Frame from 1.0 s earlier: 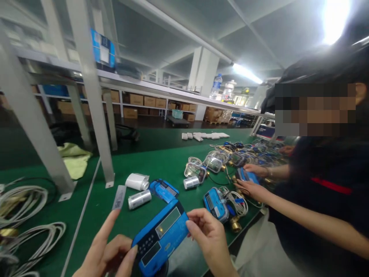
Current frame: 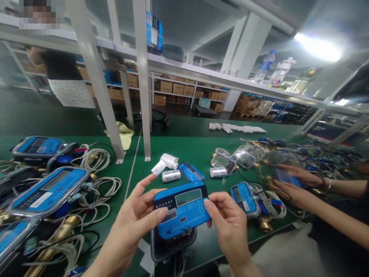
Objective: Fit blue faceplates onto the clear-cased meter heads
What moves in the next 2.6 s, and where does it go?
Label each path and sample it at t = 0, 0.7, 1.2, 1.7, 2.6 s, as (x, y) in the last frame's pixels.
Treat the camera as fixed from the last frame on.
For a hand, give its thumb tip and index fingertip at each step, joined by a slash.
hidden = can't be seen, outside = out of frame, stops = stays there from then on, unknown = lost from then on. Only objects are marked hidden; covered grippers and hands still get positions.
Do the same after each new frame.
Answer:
blue faceplate: (182, 209) (176, 211) (197, 188) (196, 190) (193, 195)
small white barcode label: (159, 168) (160, 166) (166, 185) (169, 191) (179, 197)
left hand: (170, 201)/(153, 174) (177, 192)/(155, 173) (150, 189)/(161, 192) (151, 192)/(166, 199) (157, 195)/(174, 202)
right hand: (204, 200)/(205, 204) (200, 200)/(201, 206) (218, 183)/(218, 186) unknown

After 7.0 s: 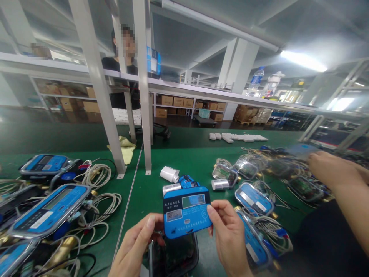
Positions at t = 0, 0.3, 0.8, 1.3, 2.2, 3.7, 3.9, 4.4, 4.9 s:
left hand: (154, 213)/(172, 219) (154, 212)/(170, 218) (154, 212)/(171, 219) (154, 212)/(171, 218) (164, 222)/(164, 228) (162, 222)/(164, 224) (164, 220)/(165, 225) (162, 224)/(163, 219) (162, 223)/(161, 219)
right hand: (209, 205)/(209, 208) (209, 206)/(209, 209) (208, 206)/(208, 210) (207, 205)/(208, 210) (205, 209)/(205, 215) (203, 210)/(203, 215) (203, 210)/(203, 215) (203, 210)/(203, 214) (206, 212)/(206, 216)

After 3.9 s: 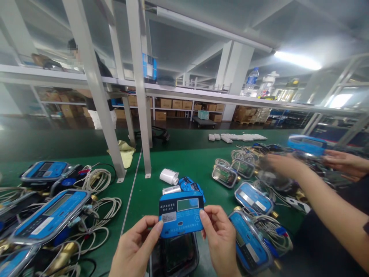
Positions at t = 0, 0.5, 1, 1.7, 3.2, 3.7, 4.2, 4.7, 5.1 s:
blue faceplate: (181, 215) (182, 215) (182, 215) (184, 217) (190, 213) (183, 217) (187, 217) (186, 215) (186, 213)
left hand: (162, 221)/(164, 226) (160, 225)/(162, 220) (161, 225)/(160, 220) (163, 227)/(163, 228) (155, 219)/(154, 211) (163, 218)/(165, 217) (165, 224)/(162, 236) (166, 218)/(167, 223) (158, 216)/(160, 208)
right hand: (201, 210)/(201, 215) (201, 210)/(201, 215) (204, 211)/(204, 216) (207, 214)/(207, 217) (212, 214)/(212, 215) (206, 216)/(206, 218) (209, 213)/(209, 216) stops

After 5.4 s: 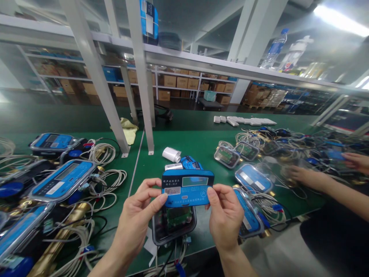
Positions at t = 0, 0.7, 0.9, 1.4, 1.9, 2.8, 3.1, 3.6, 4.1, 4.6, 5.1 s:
blue faceplate: (187, 189) (185, 190) (184, 195) (179, 211) (176, 227) (168, 206) (168, 207) (169, 207) (168, 208) stops
small white barcode label: (172, 190) (171, 194) (170, 198) (169, 217) (165, 235) (158, 210) (157, 210) (159, 210) (158, 211) stops
left hand: (166, 194)/(165, 201) (163, 193)/(163, 200) (163, 199)/(161, 206) (159, 225)/(159, 230) (154, 242)/(153, 246) (155, 213)/(150, 222) (155, 214)/(149, 223) (155, 212)/(149, 221) (154, 214)/(147, 223) (155, 214)/(148, 222) (155, 216)/(147, 226)
right hand: (210, 187)/(210, 190) (206, 189)/(206, 192) (205, 193)/(205, 195) (199, 210)/(201, 205) (199, 226)/(200, 233) (188, 206)/(190, 215) (188, 206)/(190, 216) (187, 206)/(189, 214) (190, 204)/(189, 214) (191, 206)/(190, 217) (191, 208)/(191, 218)

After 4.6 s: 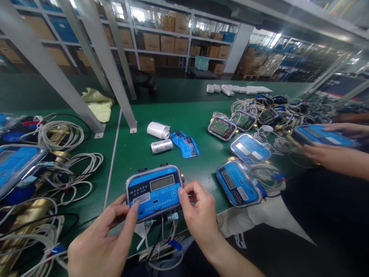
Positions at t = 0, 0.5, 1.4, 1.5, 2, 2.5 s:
left hand: (136, 203)/(130, 210) (137, 205)/(131, 214) (143, 196)/(131, 172) (137, 195)/(128, 173) (140, 205)/(129, 173) (154, 205)/(124, 168)
right hand: (183, 187)/(182, 198) (183, 188)/(184, 199) (181, 191)/(187, 183) (180, 191)/(181, 180) (173, 190)/(174, 179) (174, 188)/(173, 178)

